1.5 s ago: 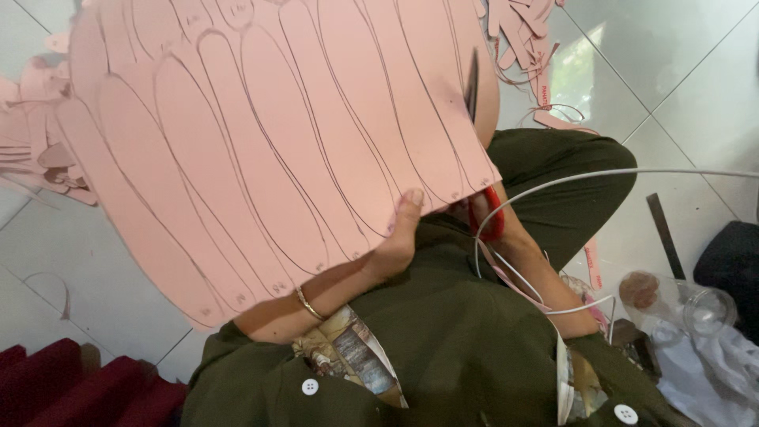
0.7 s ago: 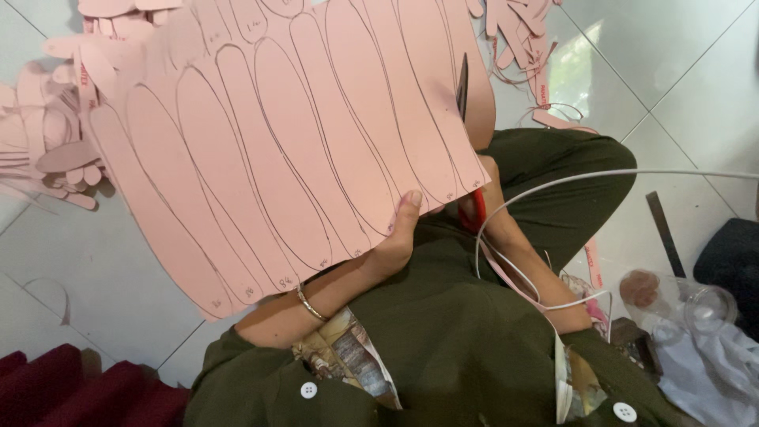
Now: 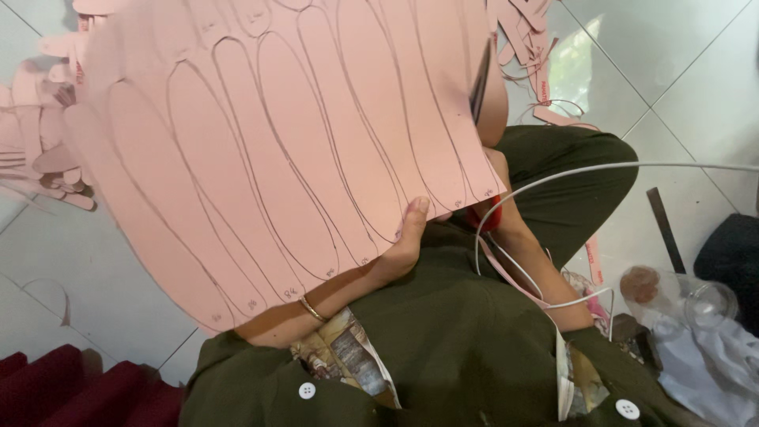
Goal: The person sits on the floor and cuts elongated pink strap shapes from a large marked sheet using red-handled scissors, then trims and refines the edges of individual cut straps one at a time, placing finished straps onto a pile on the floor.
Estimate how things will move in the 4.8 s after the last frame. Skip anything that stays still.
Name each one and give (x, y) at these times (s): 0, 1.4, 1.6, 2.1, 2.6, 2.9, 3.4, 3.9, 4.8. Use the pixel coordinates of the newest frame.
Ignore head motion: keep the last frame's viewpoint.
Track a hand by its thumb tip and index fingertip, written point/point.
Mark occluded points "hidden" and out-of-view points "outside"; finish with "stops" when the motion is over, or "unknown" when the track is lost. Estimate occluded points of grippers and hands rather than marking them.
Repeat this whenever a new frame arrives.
red-handled scissors: (483, 148) (499, 123) (498, 125) (504, 116) (501, 107) (501, 104) (508, 119) (459, 194) (466, 190)
large pink sheet with traced outlines: (291, 148) (292, 160) (294, 154) (303, 150) (311, 154) (319, 157) (301, 111) (232, 115) (253, 132)
left hand: (426, 199)/(436, 194) (431, 217)/(439, 209) (431, 217)/(438, 208) (433, 220)/(433, 208) (431, 222)/(429, 214) (427, 222)/(425, 205) (397, 195)/(402, 178) (396, 150)/(403, 138) (419, 178)/(429, 172)
right hand: (456, 152)/(446, 155) (468, 128)/(460, 131) (462, 135)/(453, 137) (462, 124)/(453, 124) (457, 115)/(447, 117) (461, 113)/(451, 115) (499, 125)/(478, 127) (451, 215)/(432, 188) (445, 208)/(436, 210)

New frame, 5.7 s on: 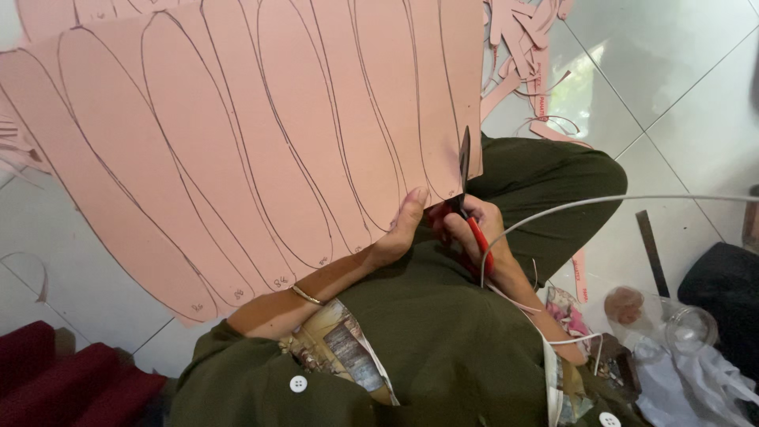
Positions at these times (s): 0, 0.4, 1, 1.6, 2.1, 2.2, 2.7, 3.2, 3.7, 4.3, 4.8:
red-handled scissors: (464, 204) (468, 211) (477, 215) (478, 219) (474, 217) (473, 221) (456, 205) (461, 194) (460, 184) (471, 179) (469, 183)
large pink sheet with traced outlines: (273, 130) (279, 133) (289, 135) (286, 139) (283, 142) (281, 144) (250, 115) (217, 93) (246, 100) (286, 115) (264, 139)
left hand: (424, 196)/(431, 190) (424, 204)/(429, 198) (426, 226)/(435, 218) (432, 223)/(434, 210) (425, 224)/(429, 216) (423, 228)/(427, 223) (403, 196)/(408, 178) (369, 152)/(373, 142) (394, 178)/(399, 171) (411, 210)/(419, 203) (421, 212)/(430, 195)
right hand: (446, 217)/(437, 214) (448, 224)/(446, 222) (454, 231)/(442, 219) (451, 228)/(449, 226) (448, 233)/(446, 221) (447, 230)/(445, 219) (441, 229)/(434, 217) (473, 210)/(439, 214) (472, 190)/(435, 204) (486, 197)/(445, 212) (462, 197)/(447, 209)

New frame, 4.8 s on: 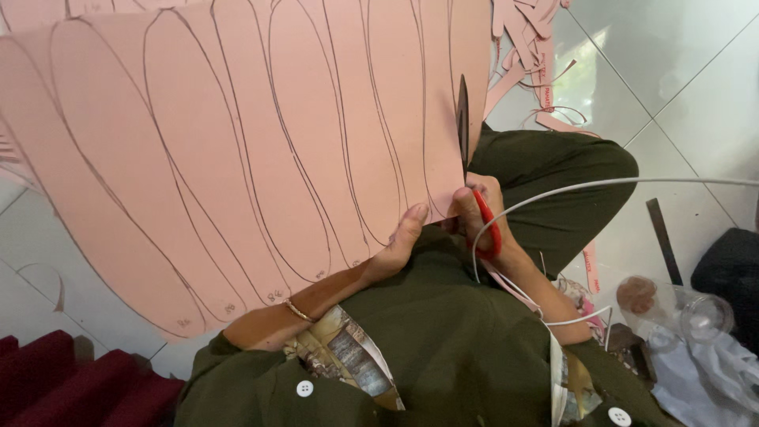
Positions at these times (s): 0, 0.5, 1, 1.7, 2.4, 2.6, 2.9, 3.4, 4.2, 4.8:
red-handled scissors: (468, 178) (474, 173) (481, 157) (527, 145) (516, 150) (514, 151) (510, 152) (502, 152) (517, 141) (510, 136)
large pink sheet with traced outlines: (261, 142) (261, 146) (279, 140) (351, 100) (333, 130) (327, 129) (316, 140) (307, 147) (324, 159) (327, 165)
left hand: (421, 208)/(430, 192) (428, 219)/(432, 212) (433, 217)/(441, 204) (339, 207)/(346, 204) (331, 231)/(341, 243) (332, 236)/(342, 248) (331, 244)/(340, 258) (325, 249)/(335, 253) (336, 252)/(343, 263) (338, 253)/(341, 264)
right hand: (462, 192)/(448, 204) (468, 185)/(453, 201) (477, 171)/(468, 203) (527, 155)/(502, 194) (514, 161)/(503, 205) (515, 161)/(500, 207) (511, 157)/(499, 207) (506, 158)/(484, 203) (519, 144)/(458, 135) (513, 137)/(459, 126)

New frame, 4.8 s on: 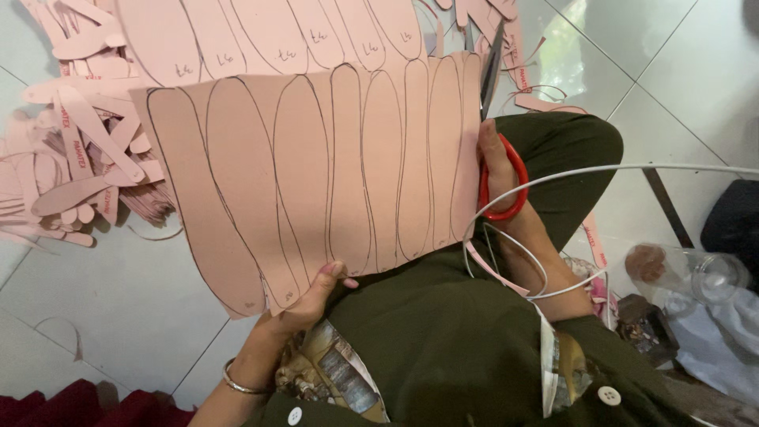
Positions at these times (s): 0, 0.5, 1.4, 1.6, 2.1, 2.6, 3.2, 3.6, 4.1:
red-handled scissors: (487, 122) (482, 117) (517, 109) (514, 108) (499, 114) (481, 116) (444, 166) (447, 181) (451, 202)
large pink sheet with traced outlines: (323, 176) (331, 177) (258, 48) (273, 72) stops
pink strap strip: hidden (429, 67) (429, 67) (429, 67) (411, 75) (353, 96) (241, 312) (200, 337) (236, 263)
left hand: (338, 264)/(343, 274) (337, 256)/(345, 258) (269, 95)/(287, 93) (359, 107)/(375, 98) (439, 118)/(423, 88) (366, 124)/(381, 95) (267, 253)/(283, 234) (252, 247)/(259, 225) (363, 235)/(375, 199)
right hand: (489, 123)/(436, 121) (483, 117)/(436, 123) (508, 96)/(485, 105) (506, 96)/(482, 104) (486, 99)/(462, 107) (483, 104)/(445, 121) (423, 176)/(410, 174) (417, 182)/(418, 181) (409, 197)/(402, 197)

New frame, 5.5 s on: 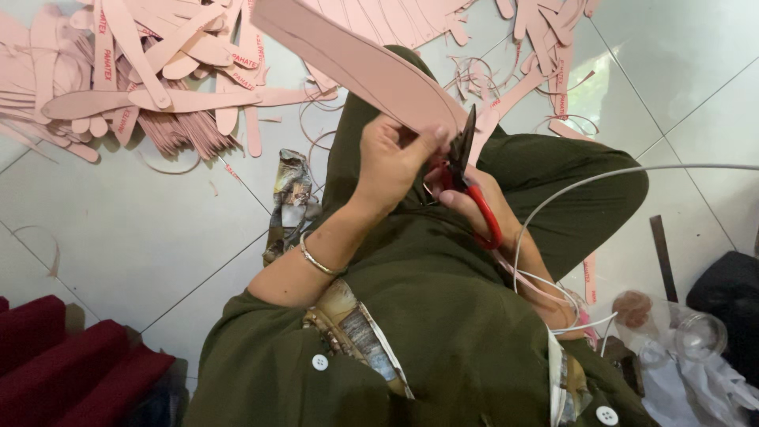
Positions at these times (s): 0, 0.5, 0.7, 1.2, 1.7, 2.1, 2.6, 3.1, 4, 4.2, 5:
red-handled scissors: (460, 172) (469, 172) (472, 176) (470, 176) (472, 181) (470, 179) (473, 185) (473, 183) (474, 185) (470, 186) (476, 190)
pink strap strip: (362, 65) (382, 73) (380, 74) (379, 70) (395, 74) (400, 75) (425, 84) (421, 88) (431, 95) (431, 91) (443, 103)
left hand: (440, 128)/(440, 129) (451, 141)/(450, 140) (455, 142)/(453, 140) (449, 140)/(447, 137) (460, 145)/(461, 147) (454, 143)/(459, 139) (462, 157)/(461, 157) (461, 160)/(463, 156) (461, 148)/(462, 135) (458, 140)/(458, 130) (466, 147)/(467, 138)
right hand: (447, 198)/(435, 182) (454, 198)/(443, 181) (453, 191)/(444, 183) (450, 190)/(445, 195) (451, 193)/(448, 184) (450, 191)/(445, 192) (449, 194)/(446, 186) (454, 196)/(449, 197) (453, 197)/(450, 203) (451, 197)/(448, 205) (448, 198)/(444, 200)

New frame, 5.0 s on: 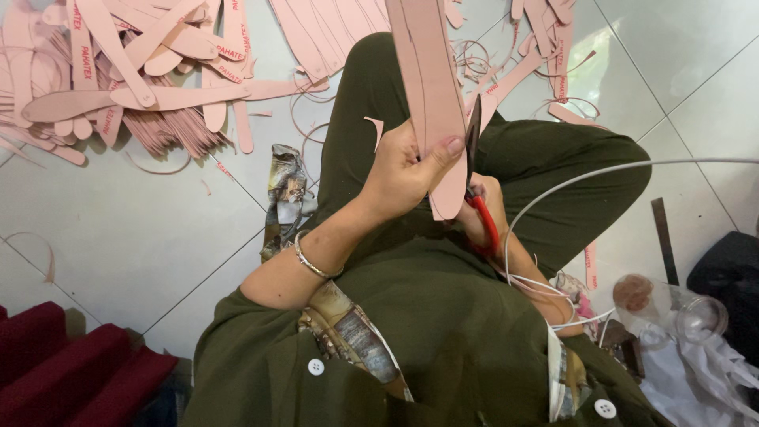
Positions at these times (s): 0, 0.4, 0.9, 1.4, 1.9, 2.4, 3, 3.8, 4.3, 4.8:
red-handled scissors: (471, 184) (464, 182) (472, 185) (473, 185) (473, 182) (477, 180) (473, 176) (481, 172) stops
pink strap strip: (432, 97) (431, 97) (442, 115) (446, 133) (444, 137) (454, 158) (451, 158) (462, 171) (469, 183) (468, 184)
left hand: (458, 142)/(459, 132) (450, 120)/(451, 114) (460, 141)/(465, 132) (454, 126)/(459, 122) (451, 128)/(456, 125) (460, 130)/(465, 129) (454, 108)/(461, 109) (463, 121)/(470, 122) (484, 124)/(491, 107) (479, 128)/(486, 114)
right hand: (442, 193)/(438, 196) (437, 192)/(434, 188) (446, 194)/(442, 197) (446, 186)/(442, 185) (444, 196)/(441, 199) (448, 189)/(444, 188) (446, 188)/(444, 191) (450, 178)/(446, 191) (460, 169)/(459, 177) (453, 176)/(455, 185)

